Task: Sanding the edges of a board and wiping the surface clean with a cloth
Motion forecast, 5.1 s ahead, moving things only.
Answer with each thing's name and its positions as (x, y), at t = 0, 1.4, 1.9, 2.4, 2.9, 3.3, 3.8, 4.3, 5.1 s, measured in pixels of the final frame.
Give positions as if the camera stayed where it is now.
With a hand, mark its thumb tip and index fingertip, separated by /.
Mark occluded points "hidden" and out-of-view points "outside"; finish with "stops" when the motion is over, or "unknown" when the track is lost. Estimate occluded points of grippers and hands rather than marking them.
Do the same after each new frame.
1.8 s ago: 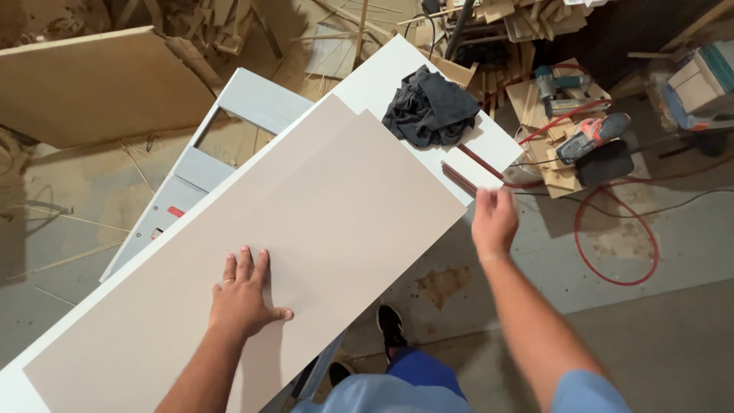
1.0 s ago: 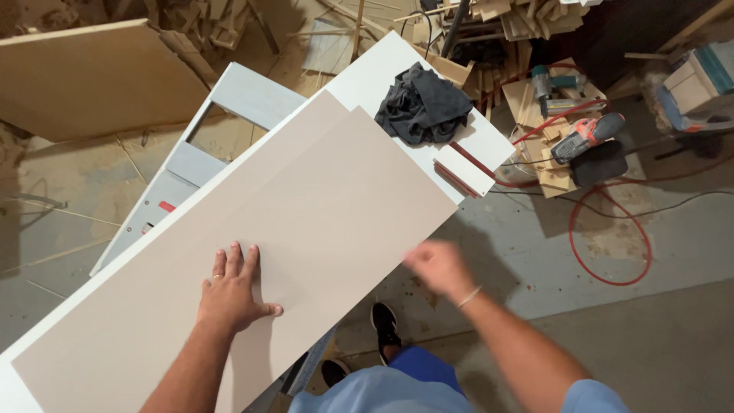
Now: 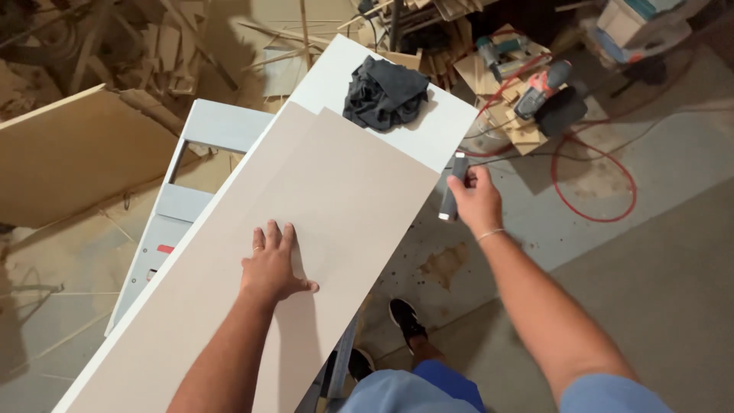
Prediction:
white sanding block: (454, 187) (409, 205) (387, 236) (407, 227) (423, 182) (397, 211) (330, 322) (290, 385) (327, 344)
left hand: (318, 291)/(289, 228) (313, 290)/(285, 227) (313, 290)/(285, 227) (312, 290)/(286, 229) (313, 291)/(286, 229) (314, 292)/(285, 228) (311, 305)/(286, 246) (231, 409)/(197, 347) (230, 410)/(196, 348)
right hand: (450, 179)/(467, 174) (401, 214)/(413, 204) (382, 260)/(390, 250) (394, 244)/(410, 230) (422, 201)/(427, 185) (412, 224)/(406, 221) (341, 344)/(329, 333) (292, 408)/(289, 400) (321, 362)/(325, 345)

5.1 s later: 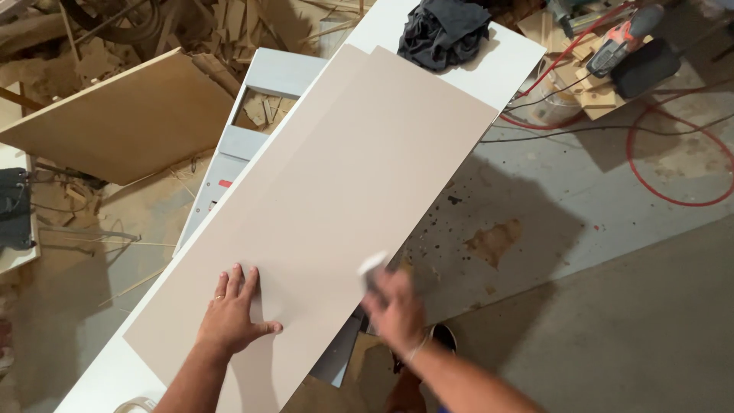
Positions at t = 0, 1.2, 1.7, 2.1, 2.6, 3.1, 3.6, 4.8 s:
white sanding block: (374, 273) (278, 384) (320, 346) (306, 362) outside outside outside outside
left hand: (280, 328)/(252, 268) (238, 391)/(239, 324) stops
right hand: (367, 288)/(372, 273) outside/(278, 410) (310, 360)/(320, 342) (307, 387)/(306, 373) outside outside outside outside

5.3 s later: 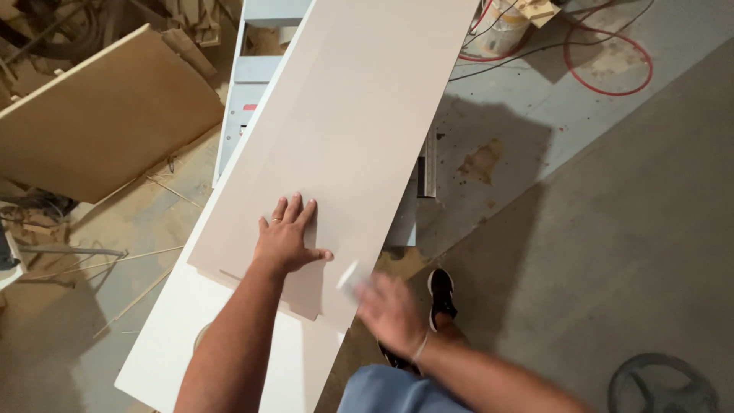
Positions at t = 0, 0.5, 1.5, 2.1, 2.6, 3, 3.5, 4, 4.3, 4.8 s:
white sanding block: (356, 281) (412, 143) (403, 163) (432, 85) outside (474, 6) outside outside outside outside
dark gray cloth: hidden hidden outside outside outside outside outside outside outside (409, 2)
left hand: (332, 257)/(313, 203) (331, 258)/(312, 204) (326, 264)/(308, 204) (352, 233)/(323, 176) (402, 177)/(374, 125) (374, 138)/(375, 126) (385, 151)/(376, 125) (408, 163)/(383, 117) (418, 146)/(378, 114) (358, 99)/(320, 90)
right hand: (353, 303)/(351, 287) (410, 165)/(412, 142) (403, 183)/(408, 187) (438, 121)/(432, 97) (476, 9)/outside (472, 45)/(467, 23) outside outside outside (349, 77)/(347, 73)

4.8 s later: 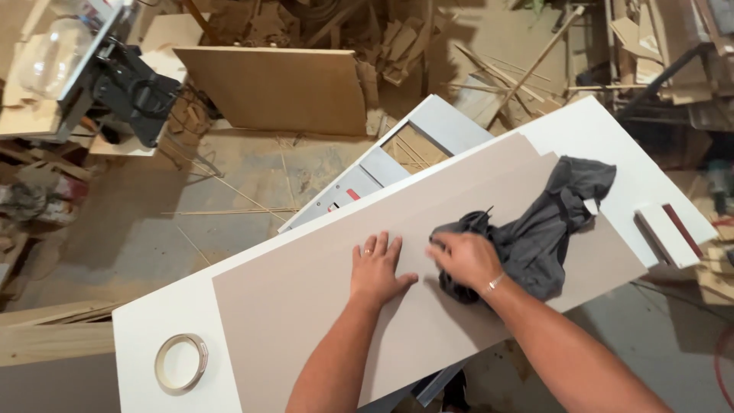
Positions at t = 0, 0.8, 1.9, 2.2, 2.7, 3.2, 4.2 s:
dark gray cloth: (533, 239) (523, 263) (511, 248) (507, 248) (508, 249) (443, 256) (480, 259)
left hand: (418, 278)/(399, 239) (428, 295)/(435, 288) (404, 309)/(389, 270) (402, 309)/(388, 270) (402, 308)/(388, 270) (389, 303)/(371, 267) (365, 317)/(339, 301)
right hand: (430, 250)/(435, 241) (430, 289)/(426, 295) (408, 253)/(404, 250) (409, 251)/(403, 250) (423, 260)/(417, 253) (385, 290)/(392, 293) (457, 231)/(476, 206)

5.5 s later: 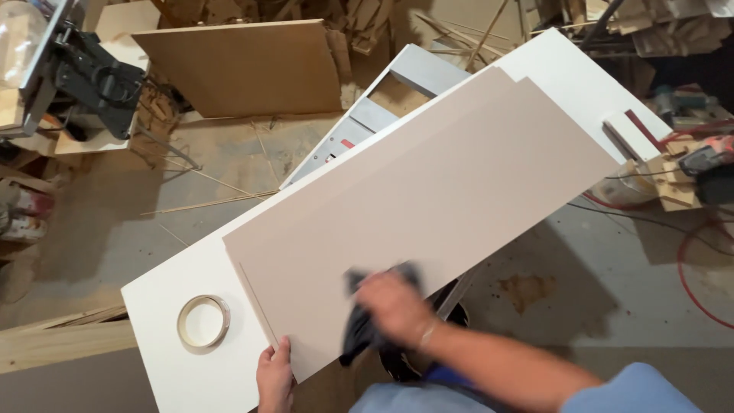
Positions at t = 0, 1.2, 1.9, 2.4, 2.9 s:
dark gray cloth: (373, 315) (529, 216) (492, 164) (555, 181) (548, 190)
left hand: (283, 336)/(284, 346) (331, 301)/(313, 290) (340, 196)/(343, 204) (284, 213)/(293, 217) (591, 230)/(577, 197)
right hand: (374, 306)/(357, 298) (546, 186)/(541, 179) (702, 53)/(668, 86) outside (636, 175)/(613, 190)

